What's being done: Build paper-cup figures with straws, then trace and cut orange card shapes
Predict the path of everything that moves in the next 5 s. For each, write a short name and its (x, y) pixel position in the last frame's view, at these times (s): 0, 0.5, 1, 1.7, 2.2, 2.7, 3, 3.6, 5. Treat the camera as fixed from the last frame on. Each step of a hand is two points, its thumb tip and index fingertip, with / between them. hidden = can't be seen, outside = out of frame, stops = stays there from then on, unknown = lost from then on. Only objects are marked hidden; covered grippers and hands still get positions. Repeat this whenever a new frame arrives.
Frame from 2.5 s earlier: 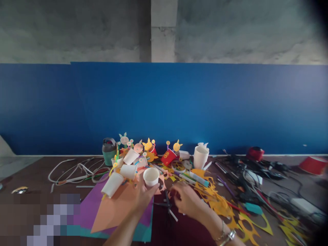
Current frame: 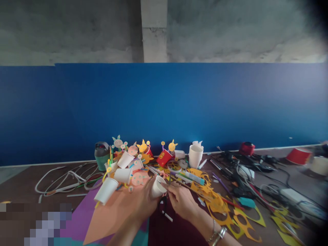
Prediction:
white paper cup: (158, 187) (159, 188) (160, 189) (161, 190) (161, 190) (154, 181) (153, 181) (150, 179) (154, 181)
thin wooden stick: (167, 184) (167, 186) hidden hidden hidden (171, 183) (178, 173) (169, 184) (167, 192)
right hand: (170, 191)/(161, 184) (170, 191)/(161, 185) (171, 193)/(162, 186) (172, 194)/(163, 188) (173, 194)/(166, 195) (174, 187)/(169, 184) (185, 184)/(182, 182) (173, 187)/(170, 188) (169, 193)/(167, 195)

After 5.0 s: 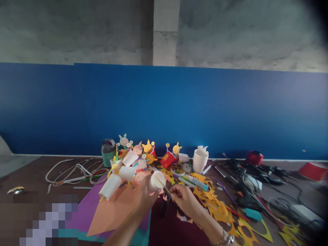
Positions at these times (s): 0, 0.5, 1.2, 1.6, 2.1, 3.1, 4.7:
white paper cup: (157, 182) (162, 186) (175, 207) (165, 193) stops
thin wooden stick: (170, 193) (177, 206) (188, 176) (196, 167) (170, 179) (168, 185) (169, 185)
left hand: (156, 189)/(154, 176) (166, 195)/(163, 180) (174, 227)/(178, 200) (163, 201)/(165, 182) (164, 198)/(165, 182) (163, 198)/(165, 184) (164, 200)/(167, 185)
right hand: (172, 195)/(170, 197) (174, 180)/(175, 187) (193, 158)/(193, 162) (210, 151)/(205, 153) (175, 177)/(169, 179) (175, 184)/(171, 192) (176, 184)/(173, 191)

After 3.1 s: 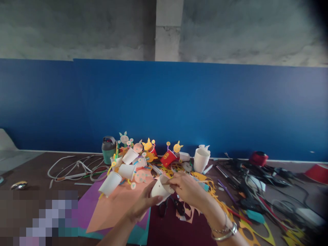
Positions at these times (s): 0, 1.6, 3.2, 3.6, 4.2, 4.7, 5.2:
white paper cup: (162, 189) (163, 190) hidden (144, 175) (157, 182) (158, 184) (151, 179)
thin wooden stick: (167, 184) (168, 185) (163, 175) (166, 211) (185, 185) (173, 172) (169, 177)
right hand: (175, 184)/(170, 192) (176, 183)/(173, 191) (154, 202)/(150, 202) (188, 226)/(173, 216) (164, 190)/(162, 194) (174, 177)/(167, 178) (166, 172)/(165, 181)

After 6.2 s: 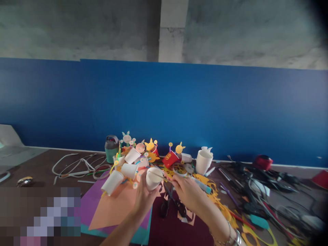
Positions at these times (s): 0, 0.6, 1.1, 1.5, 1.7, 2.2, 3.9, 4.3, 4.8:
white paper cup: (154, 178) (165, 189) (148, 175) (148, 178) (148, 177) (145, 176) (150, 178) (156, 183) (157, 183)
thin wooden stick: (169, 180) (173, 176) (176, 174) (179, 175) hidden hidden (185, 176) (179, 175) (188, 166)
black scissors: (171, 200) (171, 200) (171, 200) (171, 200) (171, 200) (164, 201) (168, 209) stops
left hand: (157, 184)/(150, 171) (161, 194)/(164, 176) (155, 180)/(147, 169) (150, 177)/(151, 173) (145, 174)/(151, 173) (142, 172)/(147, 173) (156, 181)/(154, 177) (161, 188)/(155, 175) (158, 188)/(154, 175)
right hand: (175, 181)/(170, 182) (174, 183)/(169, 183) (187, 177)/(185, 181) (186, 188)/(182, 185) (178, 203)/(169, 187) (172, 198)/(161, 184) (189, 191)/(185, 186) (187, 186)/(181, 178) (179, 171)/(174, 174)

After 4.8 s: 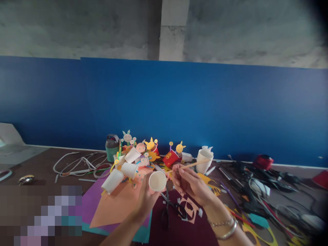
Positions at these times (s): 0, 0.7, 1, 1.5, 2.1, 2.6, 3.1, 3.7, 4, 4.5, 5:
white paper cup: (157, 182) (159, 185) (159, 185) (159, 185) (160, 188) (161, 182) (135, 156) (162, 169) stops
thin wooden stick: (189, 165) (177, 183) (177, 185) (177, 187) (174, 194) (163, 182) (185, 179) (181, 155) (180, 154) (180, 153) (186, 167)
left hand: (159, 187)/(155, 174) (162, 188)/(159, 176) (162, 189)/(159, 176) (162, 190)/(159, 176) (163, 192)/(165, 180) (167, 186)/(162, 174) (138, 153)/(140, 152) (160, 163)/(167, 167) stops
right hand: (179, 170)/(174, 173) (170, 181)/(169, 181) (170, 181)/(168, 182) (170, 183)/(166, 183) (167, 188)/(162, 184) (168, 181)/(164, 174) (186, 186)/(193, 197) (165, 177)/(172, 177) (165, 178)/(169, 177) (165, 179)/(169, 177) (171, 176)/(173, 178)

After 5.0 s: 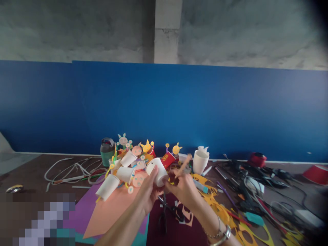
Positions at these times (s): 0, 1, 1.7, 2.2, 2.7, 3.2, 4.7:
white paper cup: (157, 172) (159, 173) (167, 178) (169, 182) (171, 183) (158, 169) (164, 176)
thin wooden stick: (182, 169) (204, 190) (200, 157) (192, 160) (172, 164) (147, 163) hidden
short yellow straw: hidden hidden (176, 178) (174, 177) (172, 176) (170, 175) hidden
left hand: (158, 166)/(163, 169) (160, 167)/(165, 172) (162, 183)/(164, 167) (164, 184)/(169, 170) (163, 186)/(171, 171) (161, 175)/(154, 165) (168, 186)/(166, 171)
right hand: (167, 179)/(169, 181) (165, 183)/(170, 180) (180, 165)/(180, 173) (175, 173)/(178, 181) (174, 174)/(174, 178) (169, 179)/(173, 184) (171, 184)/(169, 185)

